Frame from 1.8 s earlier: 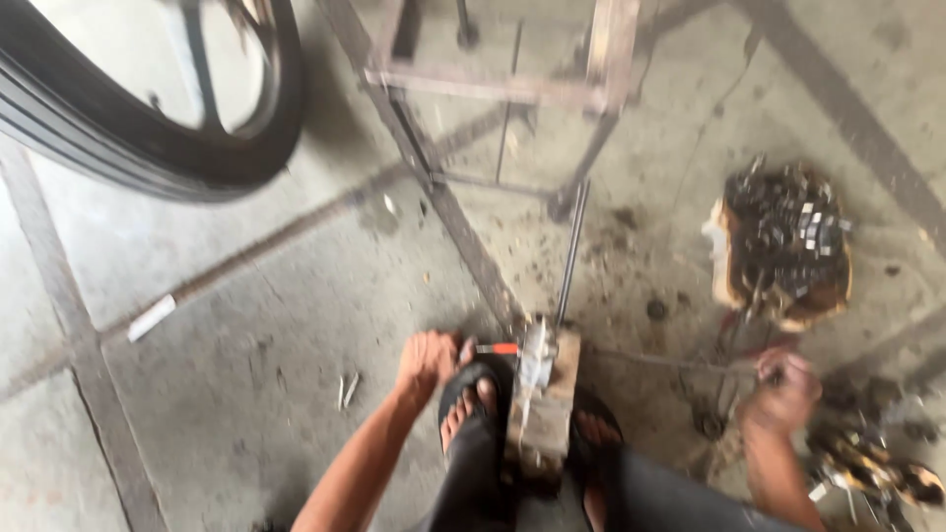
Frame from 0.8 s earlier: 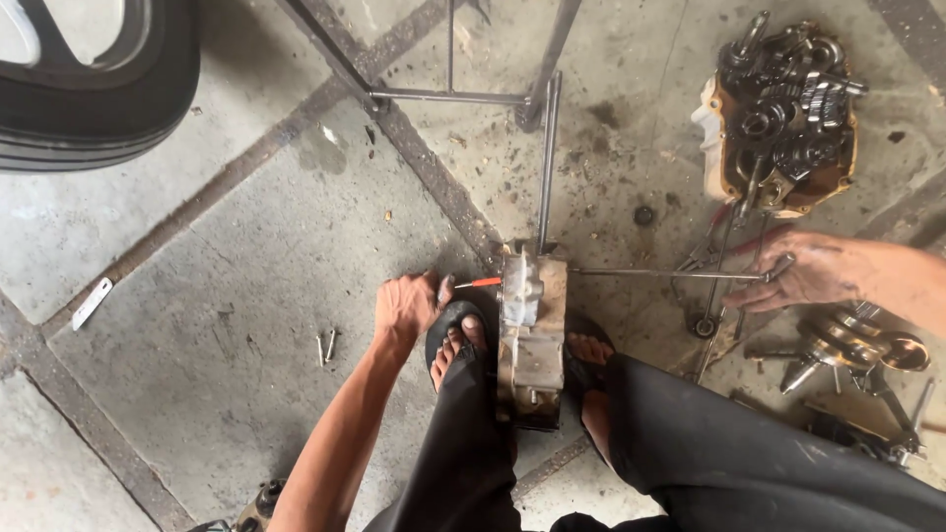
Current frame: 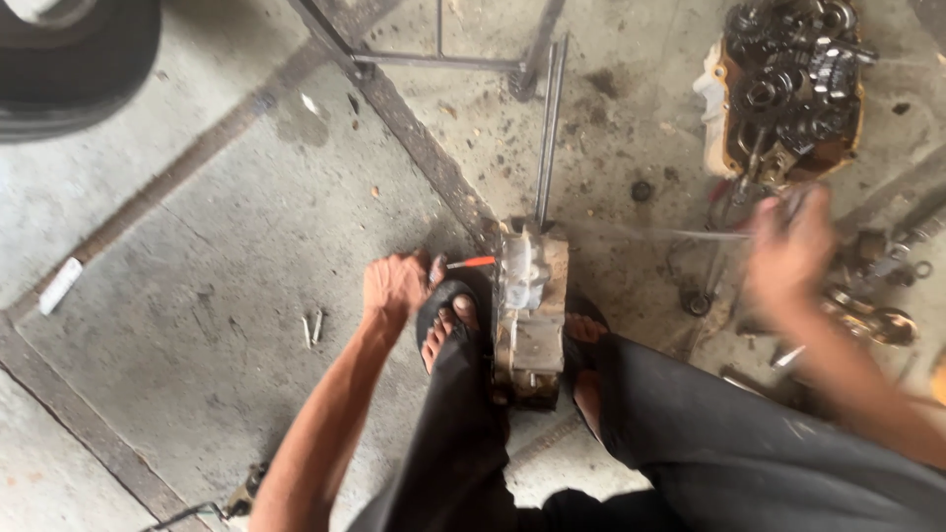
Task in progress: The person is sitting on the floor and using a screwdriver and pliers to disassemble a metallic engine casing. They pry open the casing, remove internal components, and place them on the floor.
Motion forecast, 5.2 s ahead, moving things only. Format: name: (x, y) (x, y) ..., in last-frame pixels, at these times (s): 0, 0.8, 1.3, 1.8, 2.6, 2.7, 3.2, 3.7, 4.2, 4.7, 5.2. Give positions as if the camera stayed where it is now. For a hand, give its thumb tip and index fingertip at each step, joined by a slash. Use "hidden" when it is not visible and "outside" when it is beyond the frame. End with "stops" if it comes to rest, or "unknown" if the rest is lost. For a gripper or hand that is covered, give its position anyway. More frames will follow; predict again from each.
T-handle socket wrench: (680, 233) (682, 291) (652, 290) (649, 292) (647, 291) (648, 291) (690, 323) (660, 314) (646, 307) (658, 281) (659, 273)
screwdriver with orange shaft: (460, 263) (456, 276) (452, 283) (456, 286) (456, 287) (456, 286) (456, 285) stops
left hand: (443, 262)/(413, 283) (427, 276)/(407, 291) stops
right hand: (742, 233)/(755, 243) (756, 273)/(762, 289) (731, 285)/(714, 284) (728, 285)/(710, 286) (720, 283)/(714, 287) (717, 283)/(726, 293) (717, 339)/(704, 343) (710, 355)/(706, 329) (706, 346)/(699, 322) (758, 295)/(747, 273) (754, 267)/(746, 266)

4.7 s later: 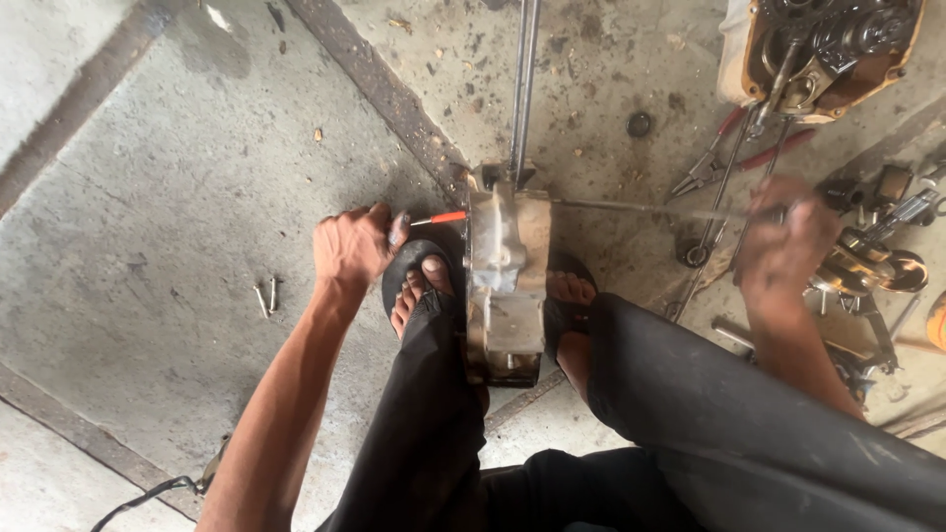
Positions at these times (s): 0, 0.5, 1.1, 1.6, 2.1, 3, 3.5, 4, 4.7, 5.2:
T-handle socket wrench: (673, 211) (673, 197) (664, 198) (658, 212) (684, 213) (660, 228) (675, 241) (660, 230) stops
right hand: (799, 229)/(787, 199) (795, 188)/(784, 187) (777, 193)/(761, 205) (725, 225)/(707, 220) (772, 186)/(776, 203) (734, 222)/(726, 225) (746, 279)/(739, 257) (734, 268)/(730, 246) (733, 265)/(728, 243) (726, 257)/(723, 240)

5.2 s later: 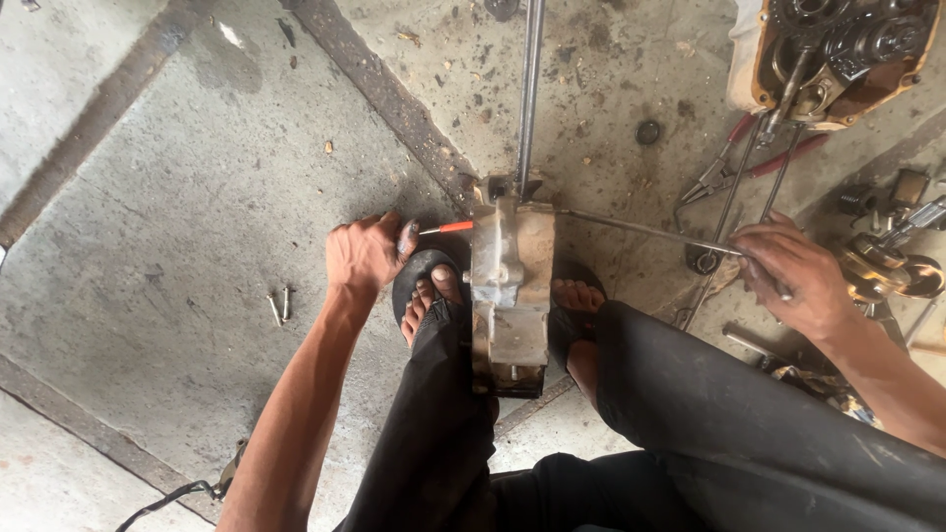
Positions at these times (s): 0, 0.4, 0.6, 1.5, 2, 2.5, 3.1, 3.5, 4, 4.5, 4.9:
T-handle socket wrench: (668, 236) (678, 216) (674, 222) (671, 231) (670, 227) (691, 229) (688, 205) (691, 219) (690, 214) (677, 206) (686, 223)
silver engine casing half with long studs: (511, 293) (511, 293) (511, 293) (511, 293) (511, 293) (511, 293) (511, 293) (526, 286) (533, 288) (518, 278) (514, 281)
left hand: (417, 220)/(390, 239) (401, 219)/(391, 229) (413, 216)/(388, 234) (415, 221)/(392, 233) (418, 222)/(392, 237) (417, 216)/(392, 229) (416, 214)/(395, 225) (422, 217)/(393, 239) (422, 217)/(396, 233) (420, 215)/(395, 233) (415, 218)/(397, 208)
right hand: (738, 264)/(735, 248) (815, 206)/(804, 197) (813, 218)/(778, 198) (768, 234)/(747, 220) (829, 211)/(818, 209) (856, 227)/(833, 229) (828, 192)/(789, 207) (782, 211)/(773, 228) (786, 198)/(780, 202) (870, 183)/(837, 204) (852, 216)/(829, 187)

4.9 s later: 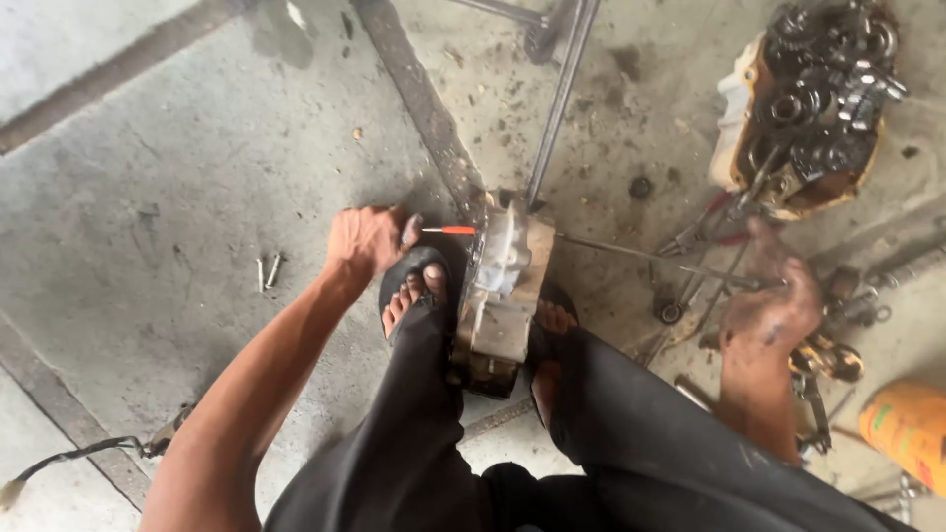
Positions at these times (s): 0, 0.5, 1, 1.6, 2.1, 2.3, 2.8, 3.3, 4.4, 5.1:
T-handle socket wrench: (665, 262) (676, 251) (674, 258) (667, 255) (662, 267) (663, 272) (650, 271) (657, 270) (661, 261) (669, 243)
left hand: (422, 215)/(404, 204) (421, 208)/(390, 225) (424, 211)/(390, 232) (422, 208)/(394, 219) (400, 212)/(396, 219) (397, 211)/(396, 219) (417, 207)/(390, 226) stops
right hand: (806, 275)/(789, 249) (762, 233)/(738, 245) (752, 253)/(742, 275) (755, 240)/(745, 247) (754, 272)/(739, 284) (765, 276)/(739, 290) (700, 295)/(686, 279) (723, 307)/(715, 288) (726, 290)/(719, 276) (803, 251)/(750, 249)

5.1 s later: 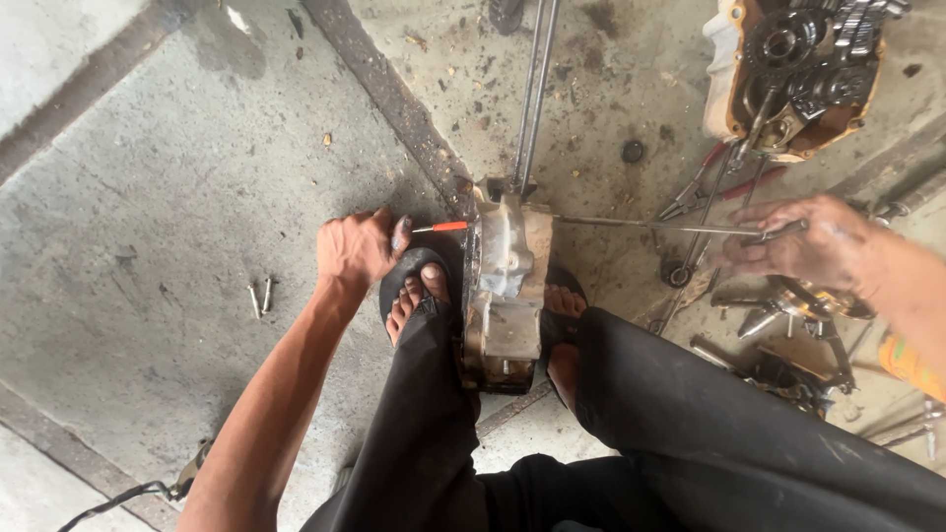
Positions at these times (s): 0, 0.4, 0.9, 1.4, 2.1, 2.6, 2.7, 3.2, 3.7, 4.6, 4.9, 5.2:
T-handle socket wrench: (668, 226) (665, 239) (664, 234) (660, 233) (673, 261) (658, 251) (655, 253) (654, 251) (649, 236) (666, 237) stops
left hand: (408, 219)/(379, 242) (412, 220)/(383, 240) (389, 220)/(384, 227) (409, 221)/(386, 229) stops
right hand: (805, 222)/(751, 225) (749, 255)/(731, 272) (721, 242)/(710, 251) (740, 222)/(744, 216) (736, 282)/(725, 288) (718, 290)/(710, 267) (718, 293)/(709, 270) (716, 282)/(708, 262) (765, 236)/(717, 240) (727, 246)/(723, 264) (737, 247)/(723, 250) (747, 221)/(756, 222)

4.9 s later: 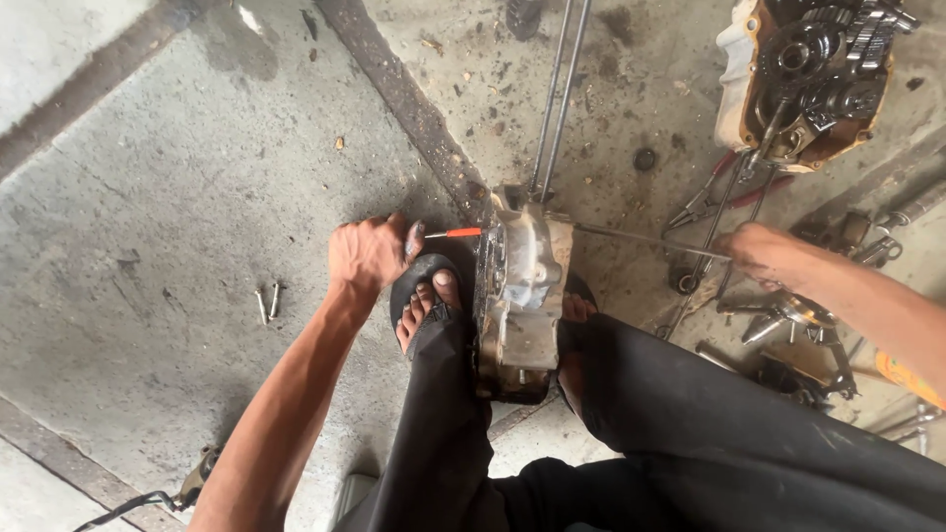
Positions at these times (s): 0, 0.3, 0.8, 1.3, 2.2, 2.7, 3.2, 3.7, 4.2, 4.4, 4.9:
T-handle socket wrench: (665, 244) (665, 247) (648, 239) (662, 244) (682, 238) (688, 245) (681, 225) (653, 249) (676, 255) (682, 247) (685, 243)
right hand: (738, 252)/(723, 254) (751, 228)/(759, 228) (728, 222)/(724, 218) (782, 287)/(789, 267) (772, 219)/(747, 249) (733, 236)/(720, 249) (765, 183)/(784, 198) (762, 214)/(740, 217) (748, 236)/(719, 254) (740, 252)/(731, 260) (746, 250)/(739, 260)

